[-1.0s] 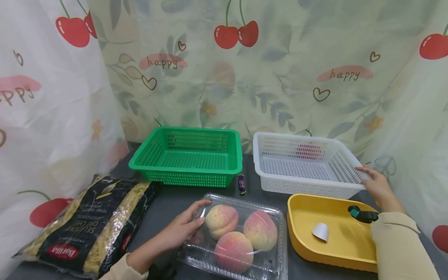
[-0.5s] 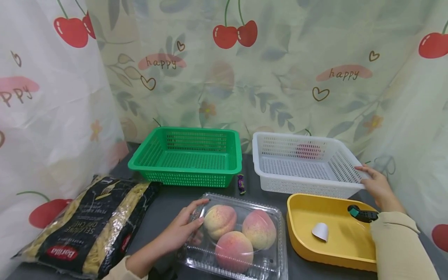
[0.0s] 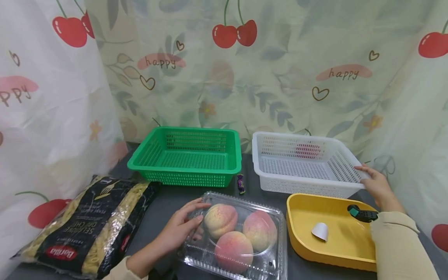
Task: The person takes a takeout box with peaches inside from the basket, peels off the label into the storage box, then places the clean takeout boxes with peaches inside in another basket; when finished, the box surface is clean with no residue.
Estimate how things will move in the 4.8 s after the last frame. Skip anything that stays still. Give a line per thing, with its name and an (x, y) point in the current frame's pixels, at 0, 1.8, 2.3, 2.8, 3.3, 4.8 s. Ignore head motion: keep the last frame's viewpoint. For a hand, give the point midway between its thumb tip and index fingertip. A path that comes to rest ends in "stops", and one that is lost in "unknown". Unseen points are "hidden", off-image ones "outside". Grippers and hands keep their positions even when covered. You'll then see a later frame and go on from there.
clear plastic takeout box with three peaches: (237, 235) (240, 205) (252, 181) (266, 163) (276, 153) (295, 151)
left hand: (208, 207) (209, 170) (222, 150) (232, 141) (242, 135) (264, 133)

